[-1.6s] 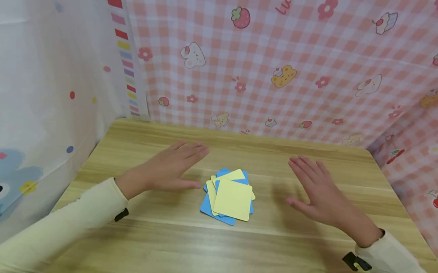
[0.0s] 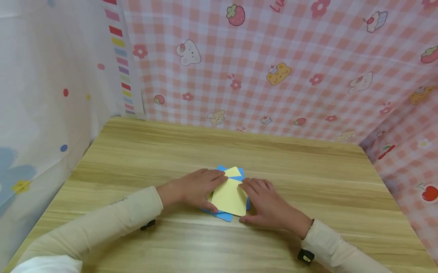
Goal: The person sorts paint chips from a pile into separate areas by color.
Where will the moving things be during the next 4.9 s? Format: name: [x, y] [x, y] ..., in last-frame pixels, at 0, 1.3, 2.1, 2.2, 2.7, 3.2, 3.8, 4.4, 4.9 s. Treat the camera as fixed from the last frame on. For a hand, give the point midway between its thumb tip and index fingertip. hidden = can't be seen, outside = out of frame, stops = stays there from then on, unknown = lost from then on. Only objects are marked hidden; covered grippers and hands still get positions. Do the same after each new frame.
yellow square paint chip: [230, 197] [197, 178] [156, 184] [154, 186] [154, 192] stops
left hand: [222, 192] [186, 176] [148, 181] [147, 183] [149, 190] [149, 189] [176, 175] [212, 188] [223, 195]
right hand: [237, 200] [211, 183] [172, 188] [170, 189] [169, 195] [170, 194] [198, 177] [234, 182] [239, 194]

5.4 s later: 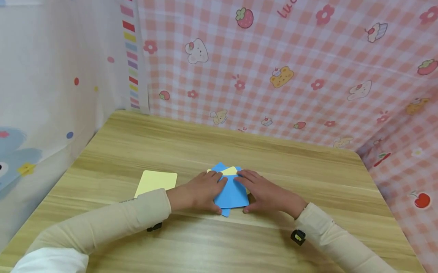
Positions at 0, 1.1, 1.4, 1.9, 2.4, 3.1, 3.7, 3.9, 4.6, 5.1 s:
blue square paint chip: [231, 192] [255, 186] [266, 189] [281, 193] [293, 199] [294, 206] [293, 207] [292, 207] stops
left hand: [224, 193] [243, 185] [254, 187] [268, 192] [278, 200] [280, 207] [279, 206] [278, 205] [247, 192] [226, 187]
right hand: [237, 192] [260, 189] [270, 192] [283, 195] [294, 202] [295, 209] [294, 209] [294, 209] [277, 196] [254, 190]

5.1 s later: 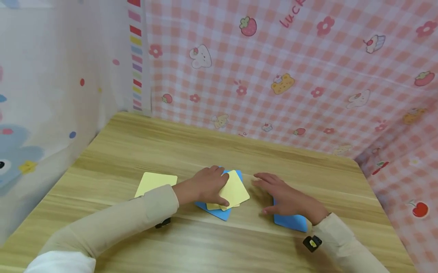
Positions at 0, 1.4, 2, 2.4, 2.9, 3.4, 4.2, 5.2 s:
yellow square paint chip: [231, 190] [230, 188] [198, 185] [169, 187] [154, 190] stops
blue square paint chip: [229, 187] [229, 187] [229, 187] [229, 187] [229, 187] [229, 187] [229, 187] [239, 194]
left hand: [225, 190] [224, 189] [192, 185] [165, 187] [150, 189] [152, 190] [207, 181] [231, 190]
right hand: [254, 194] [232, 188] [203, 187] [178, 189] [163, 190] [164, 192] [218, 180] [241, 192]

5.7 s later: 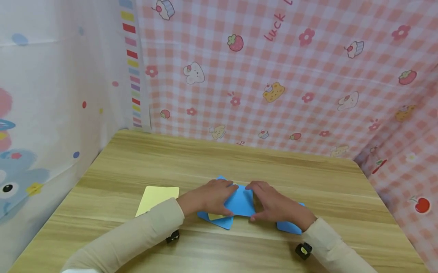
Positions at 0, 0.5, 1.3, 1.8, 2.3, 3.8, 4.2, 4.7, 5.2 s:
blue square paint chip: [239, 201] [265, 204] [302, 217] [299, 215] stops
yellow square paint chip: [221, 204] [221, 204] [221, 204] [221, 204] [221, 204] [224, 199] [214, 195] [179, 197] [156, 204]
left hand: [234, 197] [255, 200] [288, 216] [286, 211] [245, 193] [220, 198] [209, 194] [176, 195] [153, 201]
right hand: [245, 200] [268, 203] [301, 216] [299, 216] [269, 205] [227, 199] [220, 197] [189, 199] [166, 204]

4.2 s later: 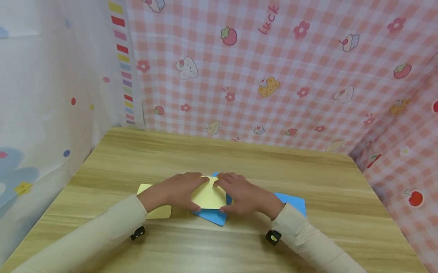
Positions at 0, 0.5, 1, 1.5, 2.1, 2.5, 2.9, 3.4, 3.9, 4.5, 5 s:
yellow square paint chip: [209, 193] [173, 195] [149, 202] stops
blue square paint chip: [211, 208] [211, 208] [211, 208] [211, 208] [211, 208] [215, 205] [214, 202] [226, 193] [275, 199] [295, 212] [294, 213]
left hand: [204, 191] [170, 193] [147, 199] [153, 191] [202, 186] [212, 199] [212, 196] [223, 188] [266, 194] [288, 209] [287, 208]
right hand: [215, 195] [183, 197] [161, 202] [171, 191] [220, 187] [216, 202] [215, 201] [229, 193] [271, 200] [294, 213] [292, 214]

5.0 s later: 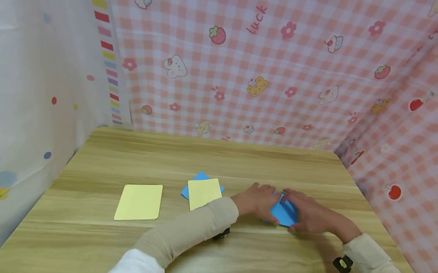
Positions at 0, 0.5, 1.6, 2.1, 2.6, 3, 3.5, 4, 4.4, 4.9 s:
yellow square paint chip: [205, 194] [205, 194] [206, 196] [190, 187] [143, 192] [138, 202] stops
left hand: [277, 206] [245, 186] [202, 194] [186, 184] [143, 189] [136, 199] [158, 188] [198, 185] [203, 190] [205, 190]
right hand: [281, 211] [251, 194] [211, 197] [198, 190] [155, 195] [148, 205] [163, 188] [200, 186] [203, 193] [206, 191]

